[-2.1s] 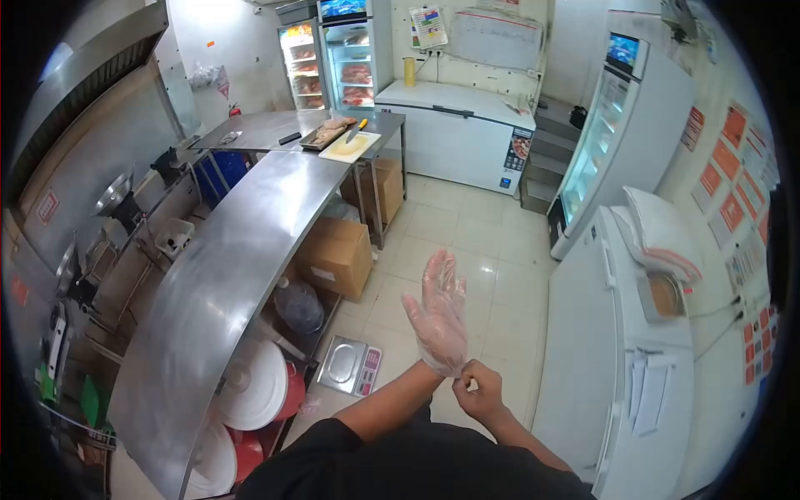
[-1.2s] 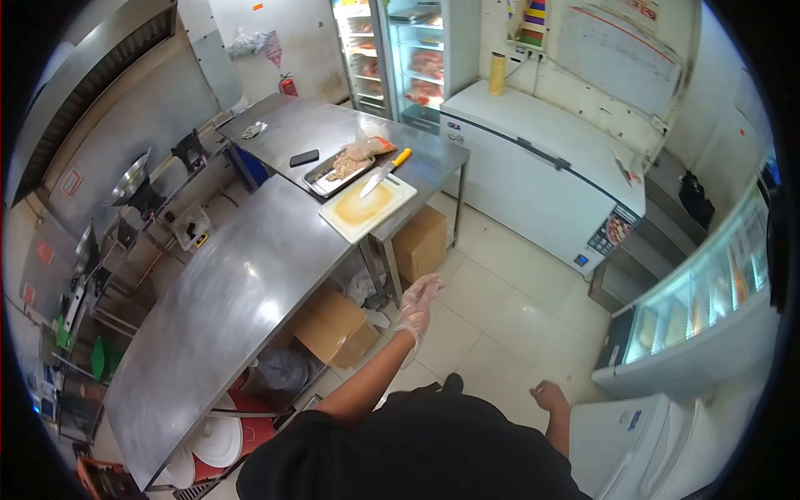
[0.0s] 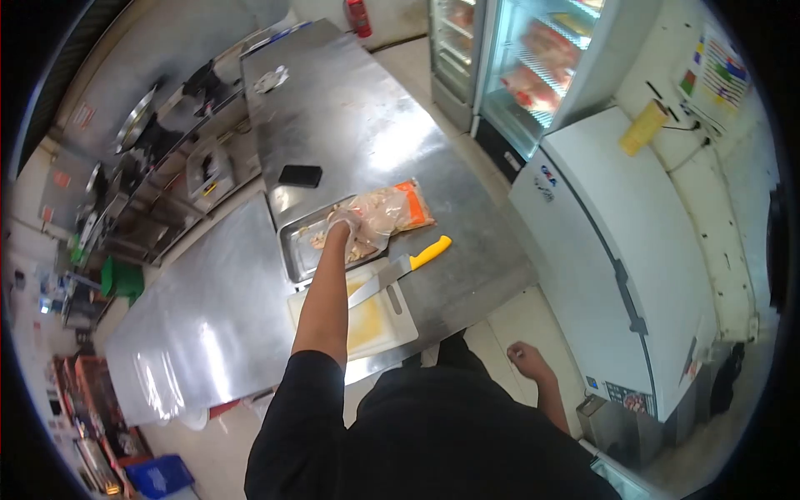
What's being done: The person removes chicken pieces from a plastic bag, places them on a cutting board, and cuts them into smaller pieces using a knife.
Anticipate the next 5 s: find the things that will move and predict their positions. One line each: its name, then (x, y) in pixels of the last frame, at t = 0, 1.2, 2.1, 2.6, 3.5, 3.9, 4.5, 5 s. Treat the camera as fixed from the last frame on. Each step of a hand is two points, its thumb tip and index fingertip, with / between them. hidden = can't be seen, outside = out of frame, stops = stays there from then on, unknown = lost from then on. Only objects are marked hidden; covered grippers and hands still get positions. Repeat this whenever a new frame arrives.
large knife with yellow handle: (400, 269) (402, 276) (356, 317) (359, 319) (350, 306) (337, 322) (307, 309) (368, 290)
handful of raw chicken pieces: hidden (305, 274) (342, 292) stops
raw chicken strip: hidden hidden (333, 317) (306, 328) (332, 320) (326, 325) (331, 326) (326, 307)
left hand: (358, 224)/(354, 219) (299, 276)/(295, 274) (324, 316)/(328, 318) (304, 327)/(312, 334) (332, 327)/(340, 340) (320, 336)/(320, 344) (336, 328)/(334, 329) (335, 311)/(331, 306)
right hand: (509, 353)/(510, 351) (437, 273)/(430, 261) (385, 332)/(386, 324) (391, 331)/(390, 322) (383, 323)/(383, 314) (371, 333)/(374, 327) (333, 320)/(336, 315) (394, 314)/(397, 305)

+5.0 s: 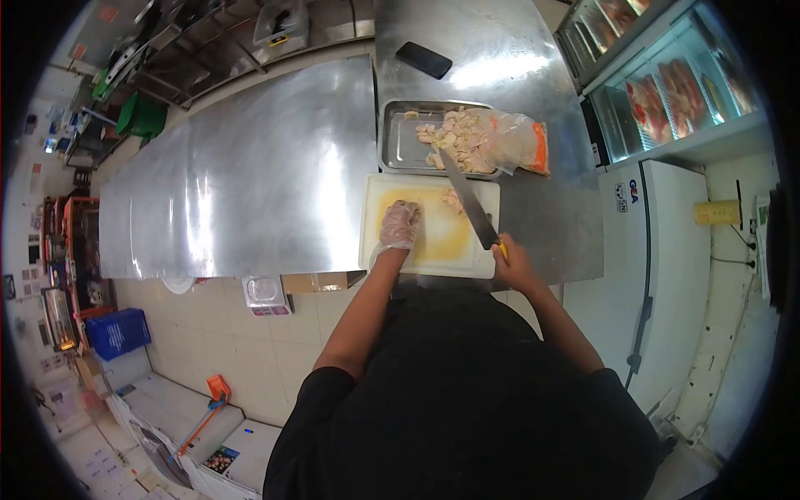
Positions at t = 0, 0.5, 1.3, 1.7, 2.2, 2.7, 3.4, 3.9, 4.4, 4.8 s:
large knife with yellow handle: (475, 210) (521, 218) (447, 225) (458, 216) (441, 230) (436, 236) (447, 210) (440, 219) (433, 230) (393, 204)
raw chicken piece: hidden hidden (418, 232) (406, 220) (421, 238) (417, 240) (427, 228) (420, 224) stops
left hand: (416, 215)/(413, 207) (450, 200)/(456, 189) (414, 232)/(410, 234) (403, 216)/(397, 215) (411, 233)/(396, 220) (413, 246)/(409, 242) (421, 227)/(417, 229) (405, 222)/(399, 223) (403, 222)/(394, 220) (411, 225)/(408, 224)
right hand: (493, 247)/(497, 239) (527, 259)/(527, 256) (479, 253)/(483, 249) (490, 248)/(494, 244) (469, 257)/(475, 252) (468, 260)/(474, 256) (478, 241)/(483, 238) (468, 247)/(473, 244) (469, 257)/(473, 254) (432, 232)/(432, 229)

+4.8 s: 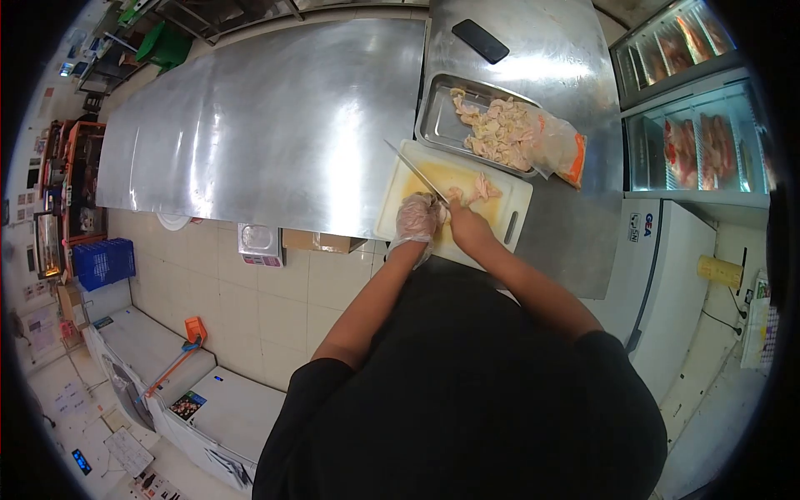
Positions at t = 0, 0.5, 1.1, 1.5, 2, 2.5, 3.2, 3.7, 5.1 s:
large knife with yellow handle: (422, 179) (451, 207) (480, 199) (457, 216) (451, 227) (410, 185) (448, 231) (415, 195) (455, 204)
raw chicken piece: (441, 210) (439, 210) (458, 215) (438, 215) (430, 218) (429, 220) (427, 223) hidden (443, 214)
left hand: (437, 204)/(433, 203) (429, 208)/(427, 204) (457, 212)/(453, 209) (436, 207)/(425, 215) (430, 212)/(422, 215) (431, 222)/(429, 221) (424, 224)/(421, 221) (424, 228)/(423, 225) (444, 210)/(441, 206)
right hand: (457, 216)/(457, 213) (481, 248)/(483, 242) (504, 233)/(506, 230) (482, 248)/(487, 247) (480, 257)/(485, 255) (442, 222)/(444, 216) (478, 264)/(483, 260) (448, 228)/(451, 224) (485, 242)/(485, 235)

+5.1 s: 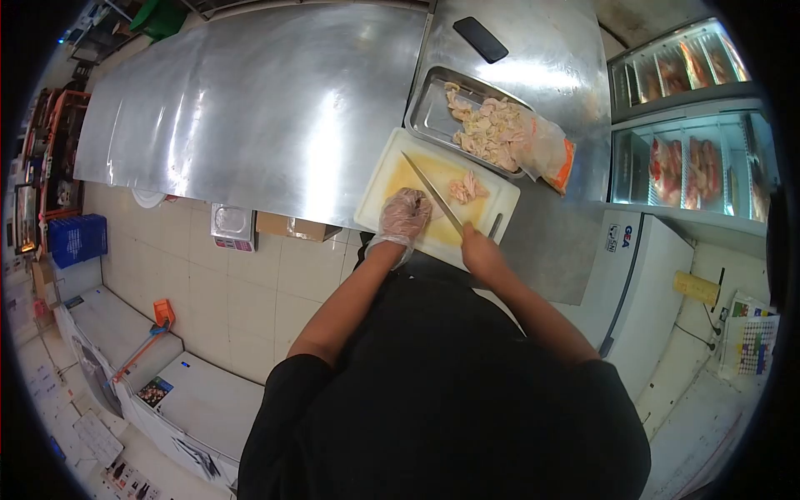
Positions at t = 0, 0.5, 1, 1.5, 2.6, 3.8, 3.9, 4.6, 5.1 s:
large knife with yellow handle: (439, 199) (414, 167) (448, 214) (452, 209) (527, 231) (477, 215) (468, 222) (451, 226) (414, 199)
raw chicken piece: (426, 207) (431, 208) (436, 209) (418, 203) (444, 142) hidden hidden hidden hidden
left hand: (428, 204)/(425, 200) (428, 216)/(425, 207) (435, 210)/(432, 196) (419, 202)/(416, 193) (455, 151)/(445, 134) (410, 206)/(407, 205) (423, 209)/(418, 205) (408, 216)/(399, 216) (414, 210)/(410, 208)
right hand: (467, 240)/(467, 232) (445, 203)/(447, 198) (475, 251)/(479, 249) (473, 246)/(477, 244) (526, 267)/(529, 270) (494, 251)/(498, 252) (486, 261)/(491, 261) (469, 265)/(474, 266) (439, 244)/(441, 239)

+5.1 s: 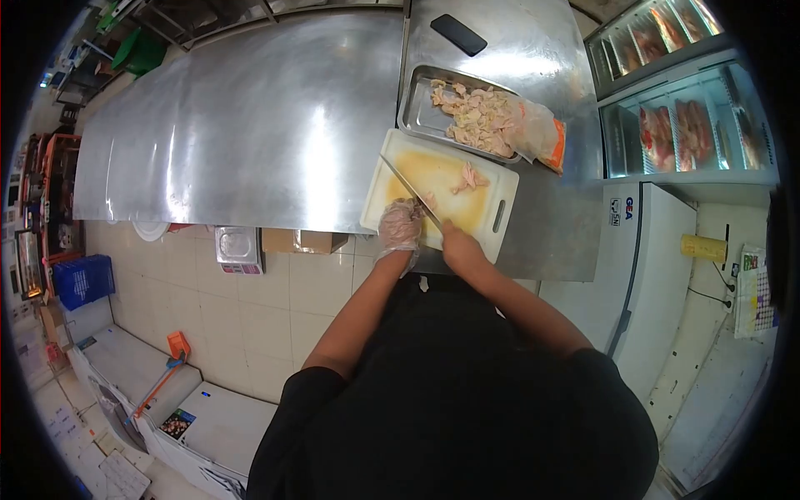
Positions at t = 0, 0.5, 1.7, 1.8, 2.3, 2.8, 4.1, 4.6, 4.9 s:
large knife with yellow handle: (416, 196) (432, 204) (547, 207) (549, 207) (533, 202) (472, 201) (473, 205) (462, 211) (417, 165)
handful of raw chicken pieces: (471, 177) (471, 177) (471, 177) (471, 177) (467, 170) (434, 199) (446, 204) (452, 200) (451, 197)
left hand: (417, 207)/(414, 205) (422, 206)/(420, 204) (466, 127)/(463, 118) (478, 120)/(475, 110) (473, 172)/(463, 175) (433, 207)/(425, 203) (429, 205)/(420, 201) (443, 200)/(435, 200) (440, 203)/(435, 202)
right hand: (447, 237)/(448, 232) (459, 242)/(460, 233) (551, 246)/(555, 251) (553, 248)/(559, 252) (543, 243)/(548, 245) (498, 231)/(500, 229) (504, 238)/(508, 237) (496, 247)/(495, 241) (451, 200)/(452, 195)

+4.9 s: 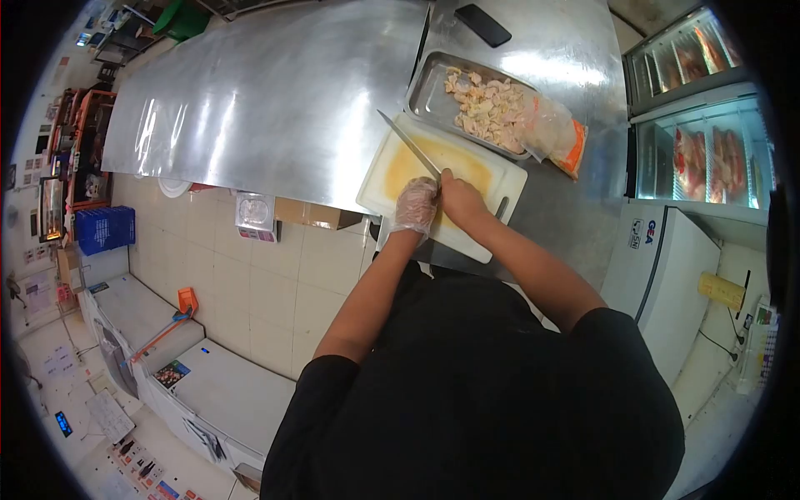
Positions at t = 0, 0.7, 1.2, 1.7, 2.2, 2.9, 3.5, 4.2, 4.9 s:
large knife with yellow handle: (416, 150) (490, 193) (461, 199) (420, 188) (447, 192) (451, 191) (454, 191) (545, 209) (478, 210)
handful of raw chicken pieces: (450, 187) (444, 178) (427, 194) (429, 191) (422, 192) (431, 190) (423, 181) hidden hidden
left hand: (438, 192)/(433, 190) (442, 172)/(440, 175) (417, 197)/(409, 202) (421, 197)/(418, 196) (424, 197)/(421, 190) (431, 191)/(429, 183) (425, 182)/(422, 173) (472, 119)/(469, 100) (434, 192)/(428, 196)
right hand: (447, 189)/(449, 184) (513, 230)/(519, 230) (487, 233)/(493, 234) (456, 226)/(457, 219) (477, 228)/(479, 223) (477, 226)/(483, 224) (482, 225)/(486, 224) (544, 252)/(547, 256) (502, 244)/(506, 243)

